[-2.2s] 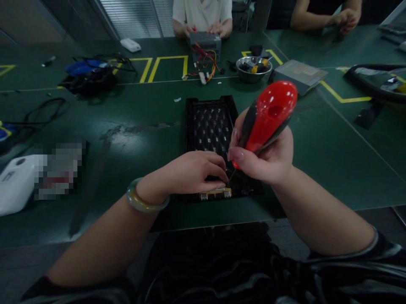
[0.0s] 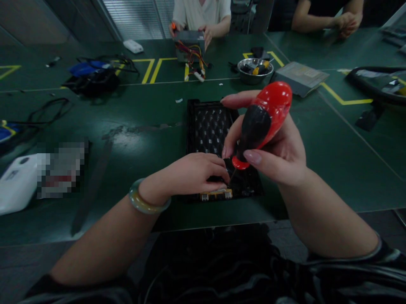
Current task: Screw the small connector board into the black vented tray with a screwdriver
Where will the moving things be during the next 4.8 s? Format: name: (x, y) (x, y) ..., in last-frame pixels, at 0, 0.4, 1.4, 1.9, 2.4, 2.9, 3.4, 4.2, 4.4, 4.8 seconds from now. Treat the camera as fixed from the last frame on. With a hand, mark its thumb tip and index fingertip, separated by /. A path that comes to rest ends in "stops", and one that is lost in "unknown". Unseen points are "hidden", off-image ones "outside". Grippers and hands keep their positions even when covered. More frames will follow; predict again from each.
red and black screwdriver: (256, 131) (236, 145) (284, 102) (282, 100) (262, 113) stops
left hand: (224, 186)/(229, 184) (225, 187)/(228, 184) (226, 181)/(230, 180) (210, 154)/(215, 151) (230, 153)/(231, 152) (229, 153)/(231, 153) (234, 180)/(246, 177) (236, 187)/(243, 189) (235, 186)/(242, 189) (236, 184)/(240, 186)
right hand: (243, 163)/(232, 103) (228, 186)/(218, 109) (294, 71)/(291, 94) (280, 79)/(281, 90) (245, 108)/(254, 109) (245, 109)/(253, 110) stops

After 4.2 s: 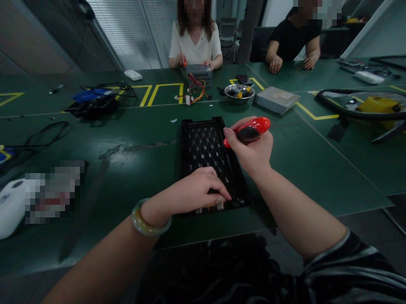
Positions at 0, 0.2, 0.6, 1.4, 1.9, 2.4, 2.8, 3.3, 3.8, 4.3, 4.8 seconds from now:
red and black screwdriver: (243, 135) (243, 135) (242, 135) (241, 137) (251, 135) (276, 152) (256, 170) (261, 164) (243, 160) (240, 160) (246, 159)
right hand: (227, 131)/(233, 132) (226, 131)/(232, 132) (225, 132)/(232, 133) (224, 133)/(231, 134) (238, 128)/(244, 133) (260, 151)/(268, 155) (228, 182)/(241, 177) (233, 174)/(245, 172) (243, 185)/(223, 145) (229, 197)/(223, 148) (242, 189)/(213, 132)

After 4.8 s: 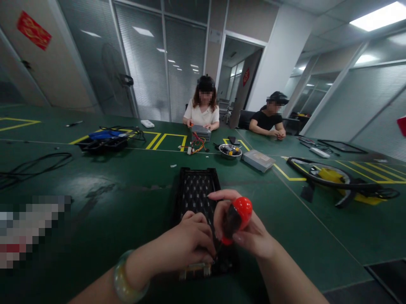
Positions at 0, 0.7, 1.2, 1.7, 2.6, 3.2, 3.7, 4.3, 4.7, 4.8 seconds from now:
red and black screwdriver: (233, 221) (225, 218) (226, 214) (225, 207) (220, 215) (225, 215) (230, 224) stops
left hand: (214, 266)/(216, 262) (212, 264)/(216, 259) (213, 266)/(216, 262) (213, 265)/(215, 260) (213, 263)/(213, 258) (213, 264)/(215, 260) (212, 265)/(213, 261) (208, 262)/(210, 262) stops
right hand: (230, 247)/(213, 197) (224, 236)/(209, 204) (220, 245)/(218, 205) (216, 229)/(217, 200) (211, 245)/(214, 211) (224, 236)/(208, 203) (216, 265)/(219, 227) (226, 243)/(208, 220) (221, 249)/(212, 224) (224, 246)/(215, 220)

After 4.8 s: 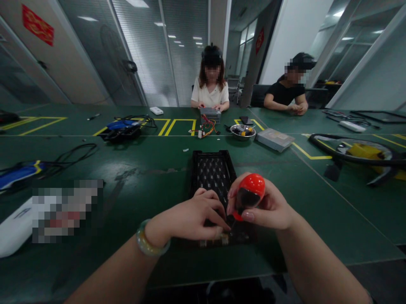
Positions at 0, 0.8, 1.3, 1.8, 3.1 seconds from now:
red and black screwdriver: (246, 199) (233, 172) (219, 185) (216, 191) (217, 187)
left hand: (225, 235)/(230, 234) (205, 184)/(209, 184) (199, 183)/(198, 170) (198, 187)/(199, 172) (193, 186)/(194, 181)
right hand: (243, 220)/(232, 196) (230, 180)/(227, 168) (228, 187)/(211, 184) (226, 193)/(208, 189) (234, 187)/(239, 185)

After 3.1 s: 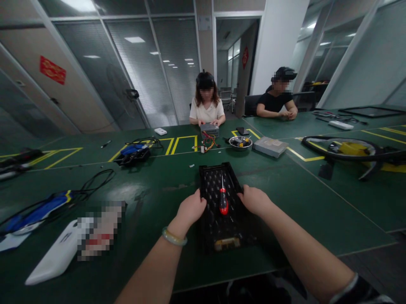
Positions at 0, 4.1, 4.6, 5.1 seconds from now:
black vented tray: (221, 201) (304, 197) stops
small connector board: (227, 243) (227, 243) (227, 243) (322, 239)

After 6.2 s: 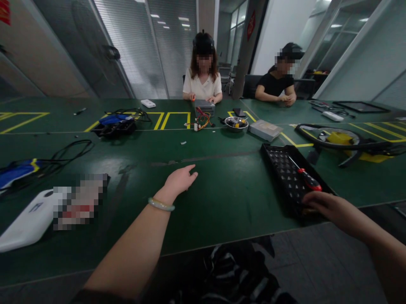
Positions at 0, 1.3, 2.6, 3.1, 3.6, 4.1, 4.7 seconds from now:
red and black screwdriver: (305, 177) (305, 177) (305, 177) (305, 176) (263, 175) (211, 173) (211, 172)
black vented tray: (293, 177) (293, 177) (293, 177) (295, 179) (256, 178) (207, 178) (205, 176)
small connector board: (311, 210) (318, 213) (294, 175) (293, 173) (254, 171) (205, 168) (205, 168)
left hand: (198, 174)/(194, 166) (197, 174)/(194, 165) (198, 174)/(195, 166) (198, 174)/(196, 166) (192, 166)/(194, 165) (185, 157)/(183, 155) (188, 160)/(184, 155)
right hand: (307, 203)/(303, 205) (307, 196)/(301, 186) (325, 184)/(322, 181) (321, 185)/(321, 182) unknown

